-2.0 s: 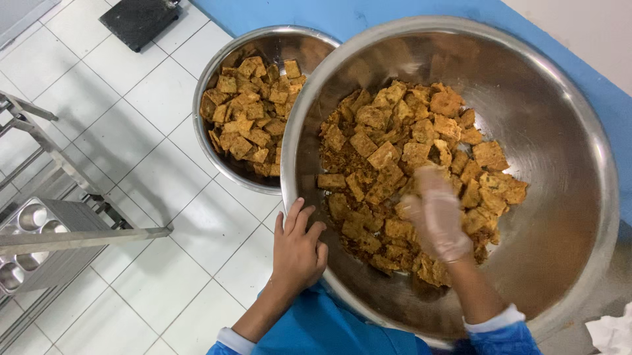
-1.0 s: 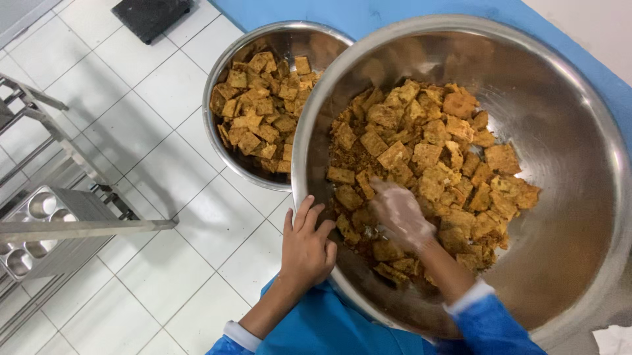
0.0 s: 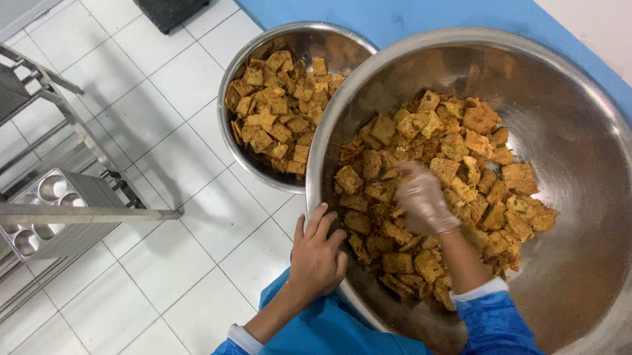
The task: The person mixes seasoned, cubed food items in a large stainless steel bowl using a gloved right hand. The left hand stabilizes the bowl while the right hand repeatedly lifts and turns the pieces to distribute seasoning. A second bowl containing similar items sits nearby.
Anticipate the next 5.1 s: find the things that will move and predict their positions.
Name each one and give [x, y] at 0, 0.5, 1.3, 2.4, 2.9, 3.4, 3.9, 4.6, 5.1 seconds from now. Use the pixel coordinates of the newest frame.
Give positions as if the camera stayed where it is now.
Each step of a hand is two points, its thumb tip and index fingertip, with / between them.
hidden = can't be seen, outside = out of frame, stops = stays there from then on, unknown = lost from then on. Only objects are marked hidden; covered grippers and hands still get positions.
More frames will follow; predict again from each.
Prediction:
right hand: [399, 187]/[397, 173] [353, 195]/[349, 182] [392, 184]/[380, 177] [403, 123]/[414, 108] [383, 157]/[377, 139] [411, 146]/[419, 127] [416, 162]/[424, 157] [418, 161]/[416, 143] [492, 182]/[489, 180]

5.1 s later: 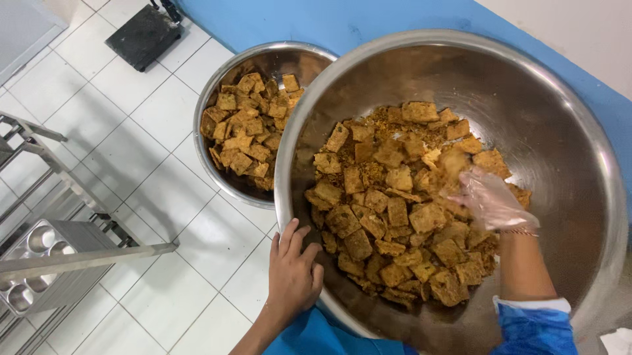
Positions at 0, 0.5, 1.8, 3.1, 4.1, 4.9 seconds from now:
large stainless steel bowl: [450, 195] [450, 201] [466, 212] [449, 204] [448, 204] [458, 210]
pile of seasoned fried squares: [410, 203] [405, 203] [419, 212] [403, 200] [405, 200] [418, 213]
right hand: [463, 175]/[463, 174] [484, 195]/[492, 198] [389, 190]/[388, 183] [450, 225]/[449, 218] [461, 232]/[473, 213] [412, 197]/[409, 197]

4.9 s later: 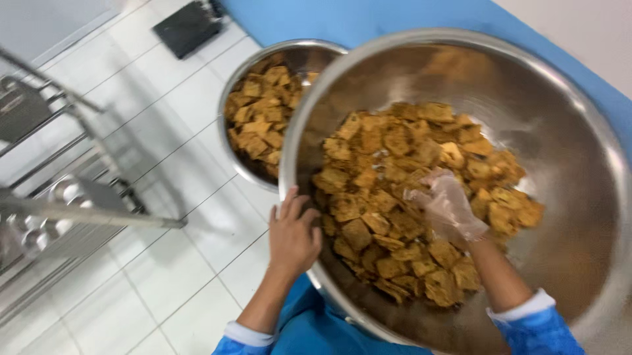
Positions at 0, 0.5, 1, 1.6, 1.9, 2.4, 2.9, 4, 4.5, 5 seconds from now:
large stainless steel bowl: [458, 195] [456, 193] [446, 186] [448, 185] [449, 187] [453, 192] [446, 191] [451, 194] [449, 193] [453, 197]
pile of seasoned fried squares: [420, 200] [414, 198] [411, 194] [412, 191] [414, 193] [412, 200] [399, 203] [414, 196] [410, 195] [412, 200]
right hand: [416, 186]/[413, 186] [336, 61]/[341, 35] [475, 211]/[475, 212] [442, 232]/[448, 233] [417, 253]/[427, 254] [392, 185]/[390, 184] [394, 104]/[377, 84] [469, 237]/[463, 229] [439, 264]/[440, 260] [443, 217]/[441, 212]

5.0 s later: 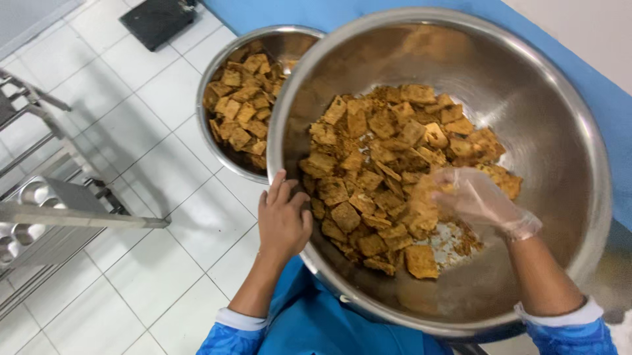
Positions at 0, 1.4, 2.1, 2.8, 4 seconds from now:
left hand: [304, 209]/[306, 200] [302, 209]/[305, 197] [301, 212]/[304, 200] [302, 211]/[305, 199] [323, 221]/[323, 192]
right hand: [430, 193]/[428, 189] [422, 261]/[434, 252] [442, 251]/[441, 249] [453, 217]/[449, 208] [446, 221]/[443, 217]

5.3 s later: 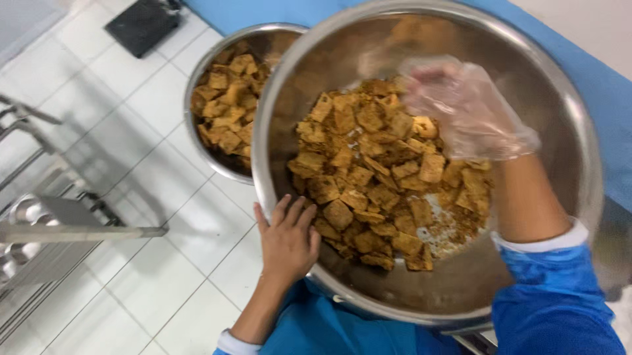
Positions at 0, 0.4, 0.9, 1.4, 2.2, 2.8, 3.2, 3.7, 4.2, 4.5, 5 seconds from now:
large stainless steel bowl: [427, 165] [427, 162] [429, 165] [430, 165] [441, 174] [431, 168] [434, 167] [433, 166] [436, 168] stops
pile of seasoned fried squares: [387, 174] [391, 169] [388, 171] [392, 171] [396, 186] [393, 177] [391, 175] [394, 174] [389, 176] [390, 179] [398, 179]
right hand: [417, 104]/[412, 88] [464, 209]/[477, 207] [466, 165]/[471, 165] [435, 203]/[434, 202] [316, 59]/[295, 63] [471, 116]/[467, 111] [428, 199]/[433, 196] [437, 179]/[451, 181] [486, 175]/[496, 181] [456, 174]/[471, 180] [416, 155]/[419, 160]

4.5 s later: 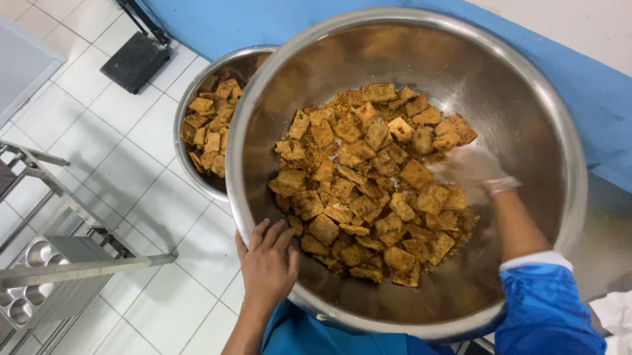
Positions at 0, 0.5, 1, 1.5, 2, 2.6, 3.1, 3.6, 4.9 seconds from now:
right hand: [439, 170]/[454, 175] [389, 158]/[393, 162] [226, 94]/[237, 64] [447, 134]/[454, 137] [465, 145]/[480, 133] [458, 125]/[450, 129] [390, 141]/[384, 123] [449, 113]/[451, 116] [389, 143]/[408, 152]

